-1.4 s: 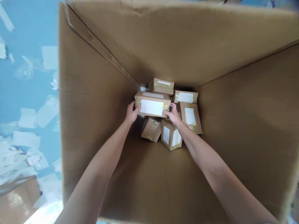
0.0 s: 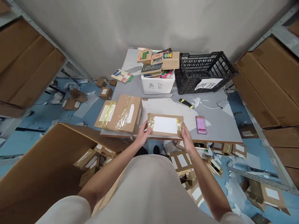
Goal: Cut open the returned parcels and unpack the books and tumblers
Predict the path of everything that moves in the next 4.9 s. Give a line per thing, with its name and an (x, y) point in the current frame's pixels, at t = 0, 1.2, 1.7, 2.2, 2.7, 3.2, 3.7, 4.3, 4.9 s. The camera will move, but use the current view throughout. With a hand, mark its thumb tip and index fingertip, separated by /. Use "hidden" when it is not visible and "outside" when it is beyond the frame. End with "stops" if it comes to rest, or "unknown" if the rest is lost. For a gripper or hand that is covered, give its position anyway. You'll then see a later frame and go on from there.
small taped cardboard parcel with white labels: (165, 126) (161, 117) stops
left hand: (151, 127)/(150, 120) (154, 126)/(147, 117) (151, 116)/(151, 119) (149, 125)/(149, 120) (153, 124)/(152, 121) (151, 114)/(151, 119) (147, 119)/(149, 118) (151, 118)/(151, 118) (149, 115)/(150, 117)
right hand: (182, 129)/(183, 122) (169, 126)/(174, 117) (173, 117)/(172, 122) (175, 124)/(174, 120) (171, 124)/(172, 120) (175, 114)/(174, 120) (178, 119)/(176, 118) (173, 120)/(172, 120) (175, 115)/(172, 119)

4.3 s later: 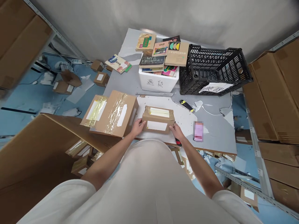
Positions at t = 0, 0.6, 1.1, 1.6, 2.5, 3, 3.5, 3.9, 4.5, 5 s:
small taped cardboard parcel with white labels: (158, 119) (158, 120) (157, 120) (159, 118) (159, 116) (159, 115) (157, 114) (157, 116) (160, 116) (163, 116)
red and black utility knife: (178, 139) (178, 139) (178, 139) (178, 139) (177, 130) (178, 114) (159, 113) (161, 115) (187, 121) (183, 124)
left hand: (146, 122)/(146, 120) (144, 117)/(145, 118) (146, 130)/(144, 124) (147, 122)/(145, 119) (148, 118)/(144, 116) (154, 127)/(154, 119) (154, 127)/(157, 120) (152, 125)/(157, 121) (151, 124)/(157, 121) (159, 126)/(158, 106)
right hand: (169, 126)/(169, 125) (172, 120)/(168, 123) (165, 134)/(168, 124) (172, 121)/(170, 124) (175, 137)/(178, 131) (179, 122)/(179, 111) (163, 116)/(153, 113) (168, 117)/(158, 115) (195, 125)/(182, 119) (184, 128)/(183, 120)

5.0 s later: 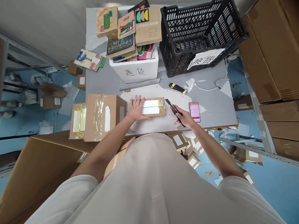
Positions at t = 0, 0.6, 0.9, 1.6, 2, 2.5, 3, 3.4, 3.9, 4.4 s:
red and black utility knife: (174, 111) (170, 103) (168, 111) (159, 111) (163, 128) (165, 104) (168, 111) (164, 107) (156, 111) (153, 125)
left hand: (150, 119)/(144, 98) (151, 117)/(145, 99) (151, 116)/(145, 98) (146, 121)/(141, 111) (148, 95)/(148, 89) (136, 111)/(135, 109) (152, 121)/(147, 101) (153, 120)/(146, 102) stops
right hand: (176, 114)/(174, 106) (174, 114)/(170, 106) (177, 121)/(172, 113) (162, 109)/(162, 108) (165, 125)/(164, 124) (171, 106)/(171, 106) (175, 118)/(177, 109) (175, 118)/(173, 109) (173, 121)/(170, 110) (174, 129)/(172, 118)

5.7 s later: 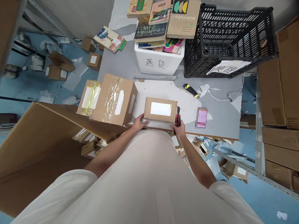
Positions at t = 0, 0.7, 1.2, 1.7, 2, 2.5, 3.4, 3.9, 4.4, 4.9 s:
red and black utility knife: (178, 118) (182, 102) (162, 108) (185, 113) (188, 116) (190, 119) (180, 117) (187, 121) (175, 104) (175, 127)
left hand: (149, 122)/(146, 114) (152, 114)/(146, 105) (151, 116)/(157, 114) (151, 116)/(157, 113) (151, 116)/(157, 113) (151, 116)/(157, 114) (163, 118)/(162, 98) (164, 117)/(162, 98) (157, 112)/(153, 103) (166, 97)/(166, 87)
right hand: (171, 124)/(174, 121) (177, 107)/(180, 107) (166, 111)/(155, 106) (193, 117)/(178, 111) (196, 123)/(183, 114) (199, 125)/(186, 116) (182, 126)/(182, 116) (187, 130)/(189, 118) (173, 106)/(174, 104) (172, 125)/(173, 125)

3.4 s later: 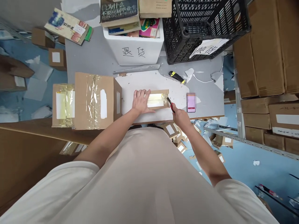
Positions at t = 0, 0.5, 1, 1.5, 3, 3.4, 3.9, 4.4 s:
red and black utility knife: (171, 106) (179, 109) (164, 94) (168, 117) (179, 106) (179, 104) (181, 109) (182, 104)
left hand: (155, 111)/(150, 90) (156, 109)/(149, 90) (147, 105)/(141, 97) (153, 88)/(151, 78) (154, 107)/(149, 88) stops
right hand: (175, 114)/(173, 104) (180, 117)/(180, 105) (162, 96)/(163, 94) (165, 116)/(166, 116) (177, 107)/(175, 96) (177, 107)/(176, 97) (180, 112)/(178, 103) (183, 110)/(187, 102)

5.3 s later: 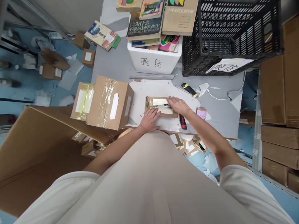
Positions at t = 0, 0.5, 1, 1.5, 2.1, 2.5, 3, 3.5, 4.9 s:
small taped cardboard parcel with white labels: (161, 107) (163, 107) (163, 106) (163, 109) (162, 107) (164, 108) (164, 107) (158, 101) (163, 88)
green and white tumbler box: hidden (161, 105) (161, 105) (161, 105) (161, 105) (161, 105) (160, 105) (166, 95) (155, 118)
left hand: (160, 128)/(161, 112) (160, 128)/(160, 112) (151, 119)/(156, 96) (146, 118)/(154, 94) (149, 108)/(152, 90) (151, 114)/(153, 93) (151, 117)/(152, 93) (151, 110)/(152, 88) (155, 126)/(155, 114)
right hand: (169, 104)/(166, 99) (169, 91)/(171, 93) (169, 113)/(167, 105) (171, 124)/(170, 123) (175, 110)/(173, 105) (183, 110)/(181, 106) (152, 112)/(149, 103) (168, 101)/(170, 92) (157, 125)/(155, 118)

